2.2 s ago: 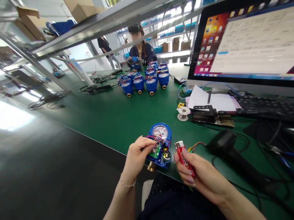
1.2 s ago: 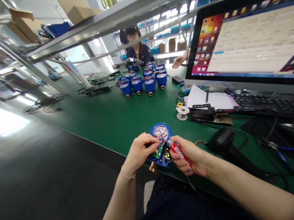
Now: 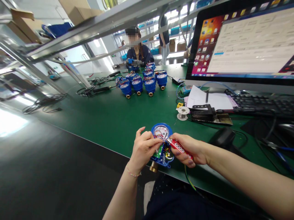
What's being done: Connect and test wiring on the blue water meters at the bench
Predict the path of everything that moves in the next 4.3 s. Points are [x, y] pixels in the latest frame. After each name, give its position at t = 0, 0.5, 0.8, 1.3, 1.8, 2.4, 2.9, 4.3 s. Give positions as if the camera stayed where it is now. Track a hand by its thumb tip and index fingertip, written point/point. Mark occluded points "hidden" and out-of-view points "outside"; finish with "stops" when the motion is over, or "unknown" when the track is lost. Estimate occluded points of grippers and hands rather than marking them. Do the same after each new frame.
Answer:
right hand: [170, 139]/[177, 151] [170, 138]/[176, 149] [170, 137]/[177, 149] [170, 136]/[176, 148] stops

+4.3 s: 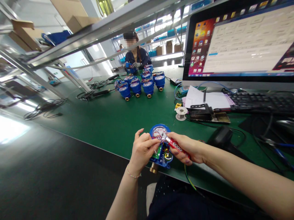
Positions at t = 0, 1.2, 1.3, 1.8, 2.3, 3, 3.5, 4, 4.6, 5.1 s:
open blue water meter: [160, 146] [160, 146] [160, 146] [160, 147] [158, 146] [165, 152] [165, 151] [163, 145] [164, 143] [165, 141]
red lighter: [177, 147] [176, 126] [173, 128] [173, 128] [190, 124] [190, 132] stops
yellow-green test cable: [186, 170] [186, 170] [186, 170] [186, 170] [186, 170] [186, 170] [186, 170] [186, 170] [186, 170] [198, 169]
left hand: [159, 142]/[161, 143] [154, 139]/[155, 141] [154, 139]/[155, 141] [157, 137]/[158, 138] [152, 122]/[156, 118] [149, 132]/[151, 131] [141, 149]/[150, 138] [172, 161]/[152, 146] [170, 159]/[153, 143] [166, 160]/[163, 158]
right hand: [168, 134]/[175, 151] [164, 132]/[165, 133] [161, 135]/[160, 133] [161, 137]/[163, 138] [183, 127]/[182, 124] [180, 163]/[180, 146] [183, 155]/[179, 143] [213, 152]/[208, 141] [217, 153]/[210, 148] [207, 161]/[202, 159]

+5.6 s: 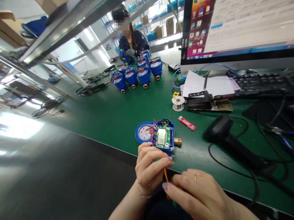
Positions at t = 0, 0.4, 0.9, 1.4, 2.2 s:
yellow-green test cable: [168, 186] [162, 170] [163, 164] [164, 161] [162, 166]
left hand: [166, 160]/[171, 161] [155, 152]/[160, 152] [157, 149]/[161, 149] [157, 148]/[161, 149] [155, 157]/[157, 160]
right hand: [184, 201]/[165, 189] [193, 179]/[183, 174] [196, 173]/[188, 169] [197, 172]/[188, 169] [167, 150]/[161, 151]

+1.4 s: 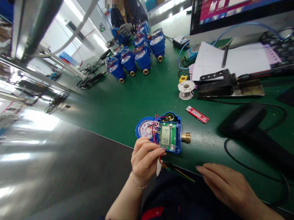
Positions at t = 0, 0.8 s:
yellow-green test cable: [169, 167] [167, 175]
left hand: [161, 151]/[165, 152] [157, 164]/[161, 168]
right hand: [209, 174]/[198, 170] [172, 160]/[165, 159]

